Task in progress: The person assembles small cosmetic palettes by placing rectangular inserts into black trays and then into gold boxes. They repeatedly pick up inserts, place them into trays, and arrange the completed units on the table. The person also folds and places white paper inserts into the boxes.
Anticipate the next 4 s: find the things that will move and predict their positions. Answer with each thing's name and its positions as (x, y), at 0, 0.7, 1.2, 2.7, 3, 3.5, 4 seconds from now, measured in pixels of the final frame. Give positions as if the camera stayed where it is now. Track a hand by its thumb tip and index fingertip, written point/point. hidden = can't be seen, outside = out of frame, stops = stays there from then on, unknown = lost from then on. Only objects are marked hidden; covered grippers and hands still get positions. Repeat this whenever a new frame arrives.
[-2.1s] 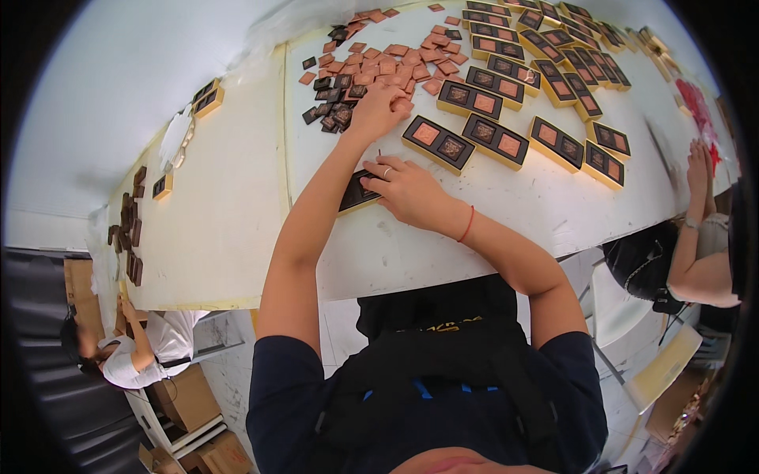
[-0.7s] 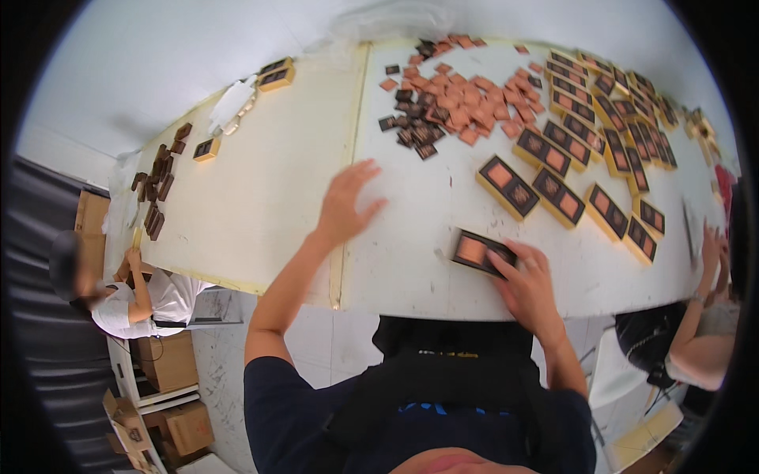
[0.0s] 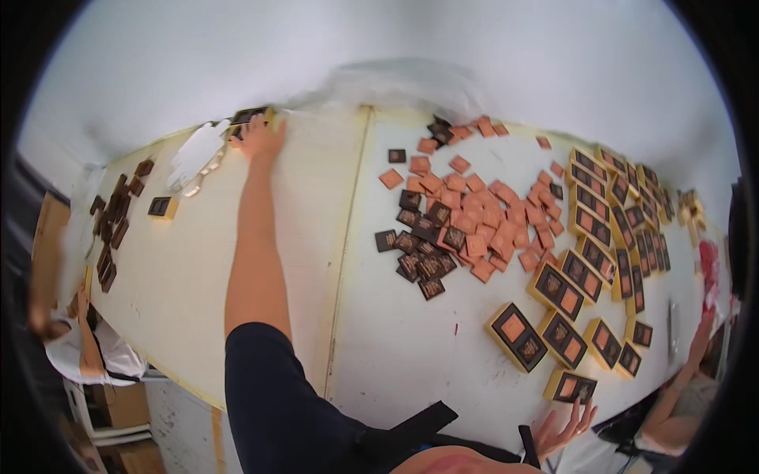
gold box with black tray: (251, 128) (381, 353) (432, 373) (456, 406) (449, 399) (469, 393) (531, 332)
gold box with black tray: (253, 115) (245, 164) (245, 164) (245, 164) (245, 164) (245, 164) (252, 156)
pink square insert: hidden hidden (469, 244) (453, 375) (452, 377) hidden hidden
dark brown square insert: hidden hidden hidden (412, 321) (416, 376) (459, 376) hidden
left hand: (284, 120)/(257, 112) (404, 345)/(378, 286) (391, 365)/(393, 318) (404, 321)/(420, 301) (399, 365)/(408, 350) (330, 297)/(320, 276) (265, 167)/(237, 149)
right hand: (559, 412)/(580, 400) (518, 336)/(520, 316) (467, 252)/(460, 245) (450, 378)/(461, 345) (447, 381)/(453, 348) (460, 388)/(464, 368) (522, 338)/(540, 314)

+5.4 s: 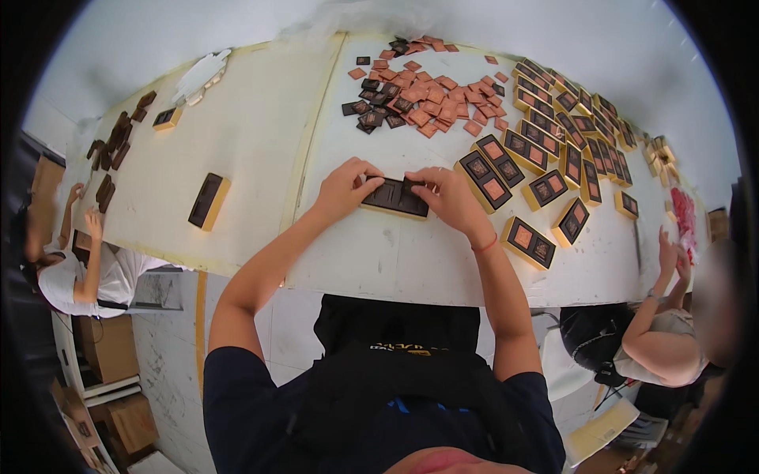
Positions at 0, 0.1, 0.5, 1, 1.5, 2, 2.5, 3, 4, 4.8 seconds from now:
gold box with black tray: (395, 197) (398, 199) (403, 203) (400, 203) (400, 202) (404, 190) (524, 157) stops
gold box with black tray: (209, 200) (209, 200) (209, 200) (209, 200) (209, 200) (209, 200) (315, 211) (385, 223) stops
dark brown square insert: (412, 187) (414, 191) (416, 205) (411, 204) (414, 203) (419, 195) (532, 167) stops
pink square insert: hidden hidden hidden (396, 139) (383, 200) (390, 185) (521, 145) stops
pink square insert: hidden hidden hidden hidden hidden hidden (444, 124) (382, 180) (376, 222) (375, 225)
dark brown square insert: hidden hidden hidden hidden hidden hidden hidden hidden (378, 116) (406, 222)
left hand: (379, 181)/(376, 177) (380, 185)/(378, 182) (399, 149)/(393, 142) (400, 148)/(404, 126) (373, 230)/(377, 195) (293, 195)/(267, 162) (312, 227)/(305, 188) (359, 244)/(359, 200) (372, 219)/(362, 205) (365, 215)/(362, 209)
right hand: (415, 189)/(409, 176) (417, 198)/(410, 183) (415, 210)/(411, 196) (411, 225)/(411, 195) (415, 228)/(408, 211) (422, 212)/(421, 184) (443, 140)/(446, 125) (390, 175)/(390, 172) (382, 123)/(374, 113) (414, 219)/(410, 210)

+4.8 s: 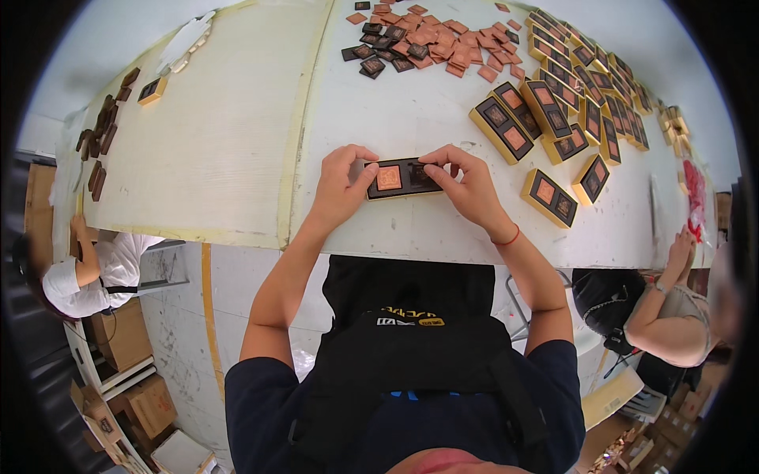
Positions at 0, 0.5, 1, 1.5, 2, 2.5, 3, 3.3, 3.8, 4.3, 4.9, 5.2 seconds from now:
gold box with black tray: (403, 178) (405, 177) (405, 178) (405, 178) (404, 180) (531, 112) (577, 120) (559, 109) (583, 114) stops
pink square insert: (388, 178) (388, 177) (389, 177) (389, 178) (387, 180) (534, 98) (567, 100) (581, 101) stops
dark brown square insert: (421, 174) (433, 175) (432, 168) (426, 164) (419, 179) (545, 129) (573, 125) (588, 123) stops
left hand: (376, 167)/(372, 161) (379, 172)/(374, 161) (379, 172)/(375, 160) (379, 172)/(375, 161) (380, 173)/(375, 161) (354, 167)/(354, 159) (355, 171)/(354, 161) (351, 165)/(350, 159) (358, 171)/(358, 161) (363, 181)/(364, 166) (174, 99)/(152, 98) (173, 86)/(154, 93)
right hand: (430, 171)/(426, 161) (439, 173)/(428, 156) (434, 161)/(427, 148) (441, 156)/(432, 147) (434, 205)/(425, 183) (531, 143)/(552, 123) (566, 109)/(573, 100) (569, 76)/(573, 83) (622, 134)/(615, 134) (606, 253)/(609, 253) (470, 239)/(472, 239) (477, 235)/(478, 235)

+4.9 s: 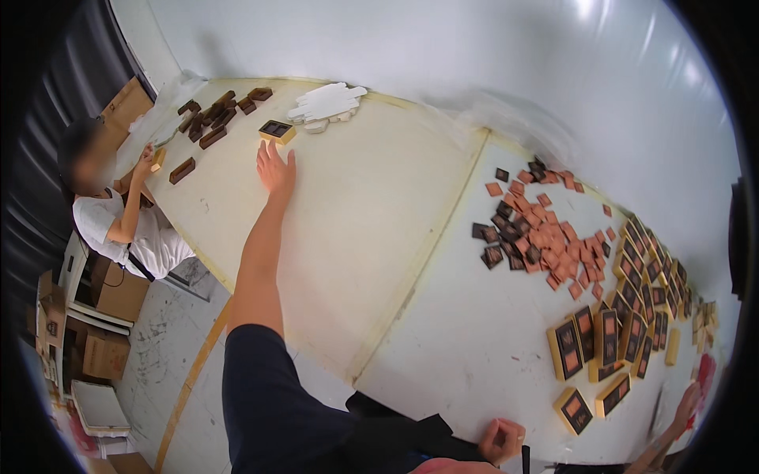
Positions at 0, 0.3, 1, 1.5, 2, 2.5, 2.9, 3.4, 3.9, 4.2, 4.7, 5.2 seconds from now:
gold box with black tray: (276, 132) (272, 132) (414, 295) (463, 364) (475, 376) (488, 372) (484, 372) (483, 373) (481, 369) (483, 375) (481, 376) (489, 393)
dark brown square insert: hidden hidden hidden (500, 295) (459, 362) (462, 359) (458, 362) (462, 361) (459, 359) (462, 363) (466, 366) (466, 377)
pink square insert: hidden hidden hidden hidden hidden (544, 253) (553, 276) (505, 354) (496, 361) (507, 361) (489, 369) hidden
left hand: (291, 155)/(272, 140) (294, 138)/(273, 131) (390, 303)/(380, 290) (438, 370)/(437, 324) (456, 376)/(464, 346) (457, 375)/(462, 362) (455, 375)/(465, 360) (458, 375)/(463, 352) (455, 376)/(473, 358) (455, 379)/(462, 338) (455, 382)/(464, 340) (451, 391)/(466, 351)
right hand: (497, 420)/(499, 422) (504, 420)/(505, 420) (526, 288)/(527, 277) (501, 298)/(506, 282) (460, 368)/(474, 357) (544, 253)/(545, 250) (559, 277)/(556, 257) (512, 358)/(514, 336) (502, 367)/(506, 348) (513, 365)/(505, 355) (495, 385)/(490, 368) (480, 398)/(492, 378)

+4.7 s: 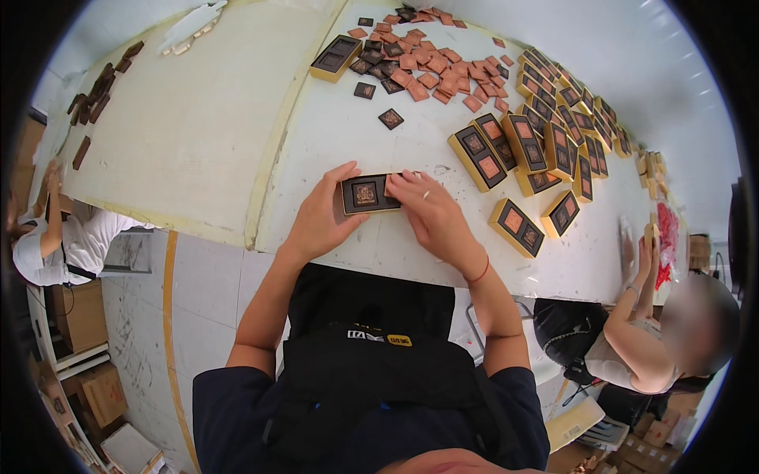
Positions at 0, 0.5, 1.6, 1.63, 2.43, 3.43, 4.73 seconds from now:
gold box with black tray: (378, 193) (388, 209) (571, 150) stops
gold box with black tray: (336, 57) (336, 57) (319, 107) (322, 118) (360, 183) (378, 181) (370, 182)
dark brown square insert: (390, 118) (390, 118) (386, 125) (391, 126) (356, 182) stops
pink square insert: hidden hidden hidden hidden hidden (404, 161) (385, 184)
left hand: (362, 218)/(351, 165) (361, 229)/(360, 177) (320, 123)/(301, 85) (316, 138)/(299, 95) (353, 199)/(351, 180) (357, 197)/(352, 168) (348, 198)/(349, 152)
right hand: (408, 210)/(389, 186) (397, 230)/(398, 200) (390, 129)/(398, 123) (391, 130)/(399, 124) (376, 172)/(365, 162) (412, 161)/(401, 143) (381, 209)/(388, 197)

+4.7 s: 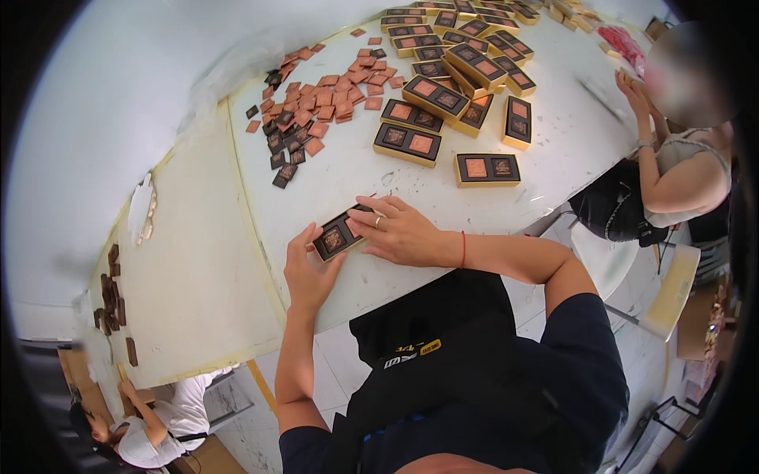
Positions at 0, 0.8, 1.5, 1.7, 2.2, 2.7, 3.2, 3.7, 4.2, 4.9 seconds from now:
gold box with black tray: (344, 232) (510, 117) stops
bunch of flat white box blanks: (141, 207) (141, 207) (142, 206) (137, 209) (191, 209) (211, 217) (228, 225) stops
white and gold box blank: hidden hidden hidden hidden hidden (228, 228) (403, 234) (400, 232) (405, 236) (408, 269)
left hand: (341, 254)/(312, 223) (315, 245)/(307, 232) (160, 210)/(152, 217) (156, 214)/(147, 222) (214, 232)/(214, 216) (217, 255)/(216, 255) (396, 284)/(393, 280) (403, 274)/(402, 263) (408, 273)/(403, 266) (377, 314)/(386, 281)
right hand: (369, 245)/(365, 234) (511, 134)/(523, 102) (413, 260)/(412, 249) (422, 272)/(422, 260) (405, 273)/(400, 266) (403, 292)/(398, 285) (441, 276)/(434, 264) (437, 263)/(430, 251) (435, 261)/(432, 253) (430, 224)/(416, 227)

